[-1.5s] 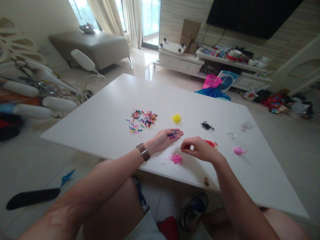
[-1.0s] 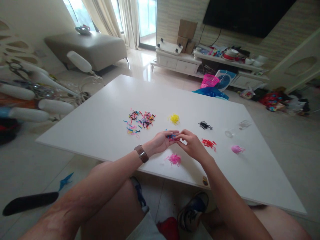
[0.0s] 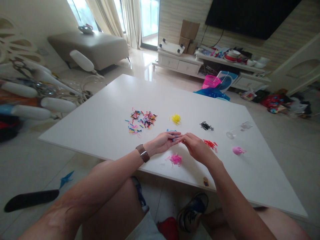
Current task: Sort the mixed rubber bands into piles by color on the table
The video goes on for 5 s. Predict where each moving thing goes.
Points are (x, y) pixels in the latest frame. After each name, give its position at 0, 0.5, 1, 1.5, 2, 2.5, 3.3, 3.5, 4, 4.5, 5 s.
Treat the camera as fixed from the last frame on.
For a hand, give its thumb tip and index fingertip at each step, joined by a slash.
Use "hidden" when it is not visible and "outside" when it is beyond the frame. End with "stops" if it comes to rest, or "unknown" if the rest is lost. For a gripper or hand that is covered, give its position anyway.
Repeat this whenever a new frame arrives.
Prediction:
left hand: (176, 138)/(180, 133) (174, 132)/(180, 133) (175, 131)/(177, 133) (174, 133)/(179, 134) (175, 133)/(179, 133) (174, 132)/(179, 133) (172, 129)/(178, 132) (174, 131)/(181, 134) (176, 133)/(179, 136) (171, 129)/(175, 129) (176, 134)/(181, 132)
right hand: (184, 144)/(179, 146) (177, 149)/(175, 152) (173, 142)/(171, 144) (177, 140)/(177, 142) (213, 142)/(214, 144) (208, 146)/(208, 148) (175, 162)/(173, 159) (183, 147)/(181, 145) (177, 136)/(177, 138) (209, 125)/(209, 125) (208, 126)/(207, 125)

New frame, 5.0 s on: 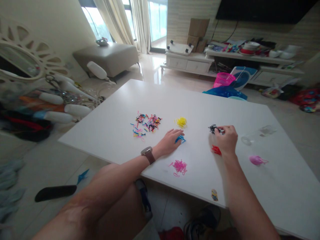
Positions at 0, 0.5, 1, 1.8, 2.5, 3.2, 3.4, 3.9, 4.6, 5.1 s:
large handful of mixed rubber bands: hidden hidden hidden (139, 120) (141, 120) (151, 126) (152, 128) (153, 129) (152, 127) (149, 124)
pink rubber band: hidden hidden hidden hidden hidden hidden hidden (159, 128) (163, 125) (178, 162)
left hand: (180, 139)/(186, 137) (157, 122)/(157, 121) unknown
right hand: (217, 130)/(217, 129) (213, 131)/(212, 130) (213, 132)/(211, 132) (211, 132)/(210, 133) (210, 133)/(209, 133) (159, 130)/(157, 126) (158, 130)/(157, 129) (159, 130)/(160, 130) (165, 126)/(166, 128) (181, 163)/(180, 167)

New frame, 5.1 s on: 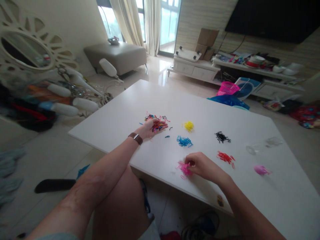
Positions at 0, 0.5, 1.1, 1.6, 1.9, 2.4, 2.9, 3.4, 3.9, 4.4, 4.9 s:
black rubber band: hidden (171, 128) (221, 132) hidden hidden hidden hidden hidden hidden hidden hidden
blue rubber band: (167, 137) (167, 137) (167, 137) (167, 137) (167, 136) (169, 134) (174, 136) (180, 136) hidden hidden hidden
left hand: (160, 122)/(165, 121) (160, 122)/(165, 121) (162, 123)/(166, 122) (159, 122)/(162, 122) (158, 124)/(162, 124) (168, 135)/(168, 135) (173, 136)/(172, 137) (178, 137)/(181, 138) (155, 120)/(156, 119) (153, 118)/(155, 118) (159, 122)/(161, 121)
right hand: (190, 166)/(188, 169) (173, 130)/(170, 129) (221, 133)/(221, 133) (175, 136)/(174, 135) (169, 136)/(168, 138) (170, 134)/(171, 135) (175, 137)/(176, 137) (222, 135)/(222, 137) (175, 120)/(175, 120) (164, 119)/(163, 120) (167, 117)/(168, 115)

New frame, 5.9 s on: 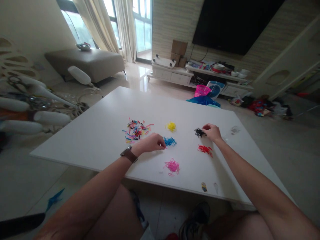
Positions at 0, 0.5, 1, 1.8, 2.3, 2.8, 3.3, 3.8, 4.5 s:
left hand: (164, 148)/(166, 149) (157, 134)/(158, 135) (150, 130)/(149, 128) (154, 124)/(153, 126) (152, 121)/(149, 120) (142, 120)/(143, 120) (145, 122)/(147, 122) (173, 156)/(173, 156) (158, 157)/(159, 157)
right hand: (203, 129)/(203, 128) (203, 135)/(202, 133) (216, 155)/(215, 153) (225, 157)/(223, 157) (222, 158)/(220, 158) (222, 159)/(220, 158) (221, 159)/(219, 158) (218, 161)/(216, 161) (209, 163)/(208, 163)

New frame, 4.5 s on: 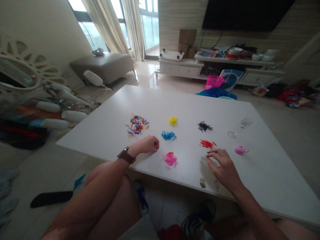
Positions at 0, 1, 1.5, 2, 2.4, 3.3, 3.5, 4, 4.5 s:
small bunch of red and dark rubber bands: hidden hidden hidden hidden (137, 123) (153, 126) (154, 126) (157, 128) (157, 128)
black rubber band: hidden (173, 143) (192, 129) (197, 124) hidden hidden hidden hidden hidden
left hand: (155, 150)/(156, 150) (172, 143)/(174, 141) (169, 137)/(172, 134) (140, 129)/(142, 123) (140, 125)/(140, 124) (155, 126)/(154, 126) (157, 126)/(156, 127) (158, 126)/(158, 126) (159, 124)/(159, 125)
right hand: (207, 158)/(206, 158) (173, 147)/(176, 146) (192, 130)/(192, 131) (200, 123)/(201, 125) (185, 124)/(186, 126) (152, 128)/(155, 128) (156, 127)/(157, 129) (161, 128)/(161, 129) (161, 128)/(160, 129)

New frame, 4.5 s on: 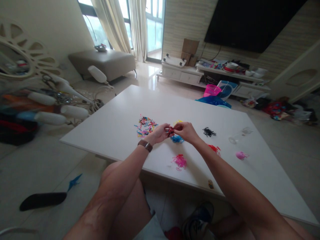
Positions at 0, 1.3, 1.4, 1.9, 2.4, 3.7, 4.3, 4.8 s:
red rubber band: hidden hidden hidden hidden hidden (183, 155) (209, 146) hidden
right hand: (174, 131)/(173, 131) (207, 128)/(206, 128) (207, 129)/(206, 129) (177, 135)/(175, 135) (183, 157)/(182, 159) (185, 155)/(183, 155) (208, 146)/(208, 148) (183, 157)/(181, 158)

